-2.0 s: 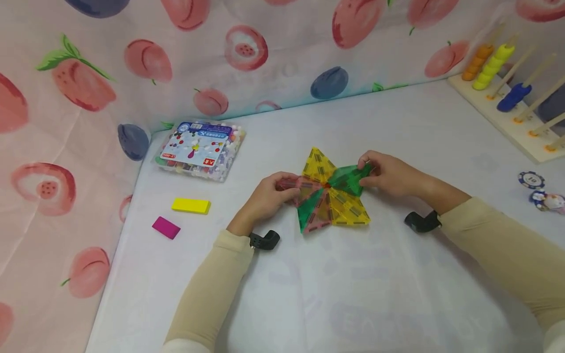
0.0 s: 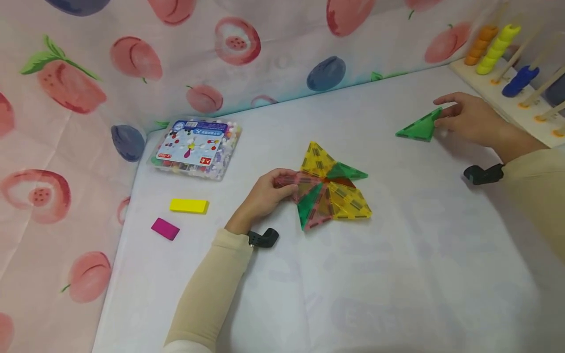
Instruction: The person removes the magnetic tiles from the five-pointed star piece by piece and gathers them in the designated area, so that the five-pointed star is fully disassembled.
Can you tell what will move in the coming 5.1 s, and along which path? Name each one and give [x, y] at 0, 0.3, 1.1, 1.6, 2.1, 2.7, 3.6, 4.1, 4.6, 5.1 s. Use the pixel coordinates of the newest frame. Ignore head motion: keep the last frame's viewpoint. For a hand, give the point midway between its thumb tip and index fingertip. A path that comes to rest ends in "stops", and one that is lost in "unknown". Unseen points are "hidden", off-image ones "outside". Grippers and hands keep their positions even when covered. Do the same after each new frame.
green triangle tile: [421, 128] [416, 128] [408, 122] [447, 119] stops
green triangle tile: [345, 172] [345, 172] [345, 172] [345, 172] [345, 172] [343, 172] [345, 163] [341, 162] [405, 135] [427, 126]
right hand: [434, 110] [425, 113] [403, 121] [441, 117] [378, 147] [355, 168] [361, 156] [350, 156] [406, 131] [432, 125]

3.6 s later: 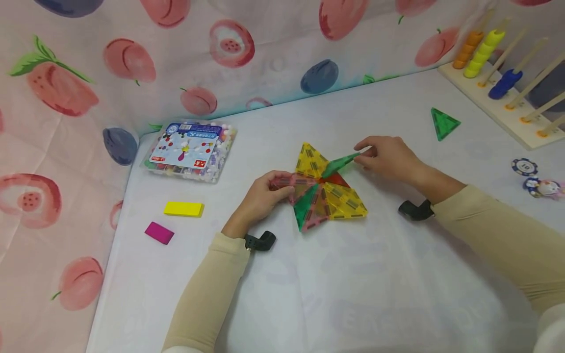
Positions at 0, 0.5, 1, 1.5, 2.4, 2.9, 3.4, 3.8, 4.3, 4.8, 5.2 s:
green triangle tile: [339, 164] [336, 163] [397, 136] [418, 128] [415, 125] [419, 130] stops
yellow triangle tile: [315, 160] [315, 160] [315, 160] [315, 160] [315, 160] [315, 160] [315, 160] [315, 161] [328, 165] [345, 167] [349, 168]
yellow triangle tile: [304, 163] [304, 163] [304, 163] [304, 163] [304, 163] [304, 163] [304, 163] [304, 163] [317, 163] [337, 159] [341, 162]
pink triangle tile: hidden hidden hidden hidden hidden hidden hidden hidden [299, 172] [315, 162] [317, 157]
right hand: [355, 157] [344, 157] [398, 132] [423, 126] [414, 121] [413, 114] [340, 154] [314, 154] [324, 152] [350, 157] [356, 162]

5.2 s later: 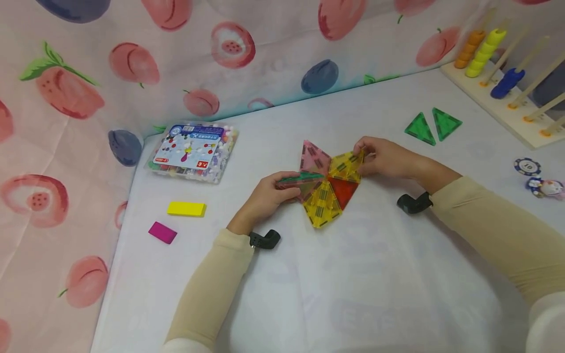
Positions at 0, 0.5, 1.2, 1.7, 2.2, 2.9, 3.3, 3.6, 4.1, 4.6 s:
yellow triangle tile: [349, 168] [369, 165] [447, 165] [462, 154] [467, 152] stops
yellow triangle tile: [341, 162] [345, 165] [345, 165] [345, 165] [345, 165] [343, 164] [341, 155] [341, 160] [354, 147] [413, 152]
right hand: [356, 162] [372, 159] [447, 150] [464, 142] [454, 150] [360, 175] [342, 168] [339, 165] [352, 149] [413, 149]

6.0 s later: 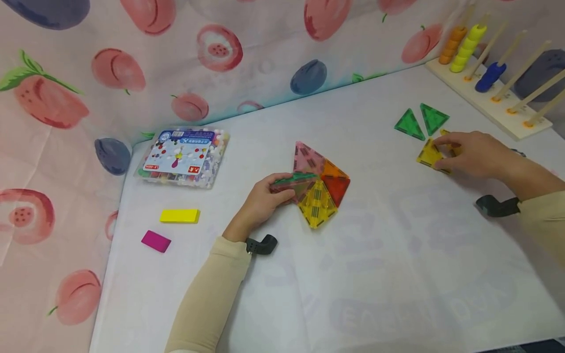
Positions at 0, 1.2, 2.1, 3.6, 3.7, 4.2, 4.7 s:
pink triangle tile: [310, 158] [309, 155] [331, 165] [394, 149] [389, 146] [383, 145] [387, 141]
left hand: [296, 184] [279, 173] [285, 190] [281, 186] stops
right hand: [432, 153] [311, 150] [337, 157] [391, 137] [387, 137] [381, 144] [382, 143]

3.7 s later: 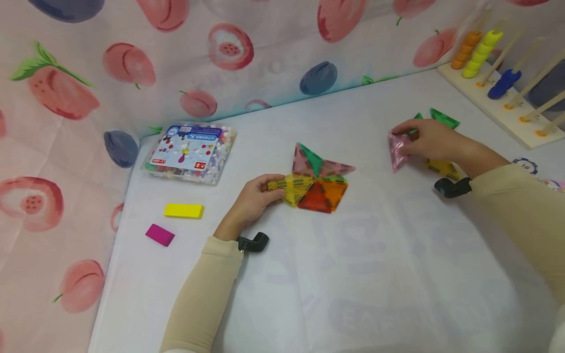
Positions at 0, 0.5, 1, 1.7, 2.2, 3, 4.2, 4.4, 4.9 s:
pink triangle tile: [398, 150] [391, 148] [396, 145] [386, 149] stops
pink triangle tile: [335, 169] [335, 169] [335, 169] [334, 169] [332, 158] [325, 149] [356, 145] [365, 150] [365, 150]
right hand: [395, 140] [389, 147] [390, 147] [349, 182] [331, 174] [324, 157] [356, 144] [371, 148] [363, 149]

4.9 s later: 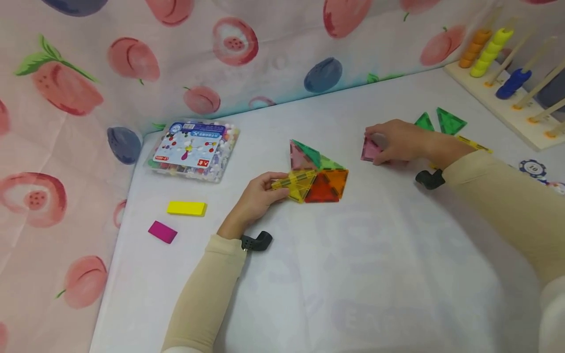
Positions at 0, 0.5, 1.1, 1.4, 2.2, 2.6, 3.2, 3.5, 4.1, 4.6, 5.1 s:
magnetic tile star: [313, 176] [313, 175] [313, 175] [313, 175] [313, 175] [313, 175] [313, 178] [318, 201] [308, 202] stops
pink triangle tile: [371, 149] [376, 146] [381, 146] [381, 149] stops
left hand: [290, 183] [290, 183] [289, 183] [290, 183] [290, 183] [290, 182] [289, 186] [289, 202] [280, 178] [287, 178] [301, 185]
right hand: [369, 148] [372, 145] [376, 145] [366, 153] [391, 146] [389, 152] [379, 153] [348, 163] [326, 172] [331, 178] [334, 177]

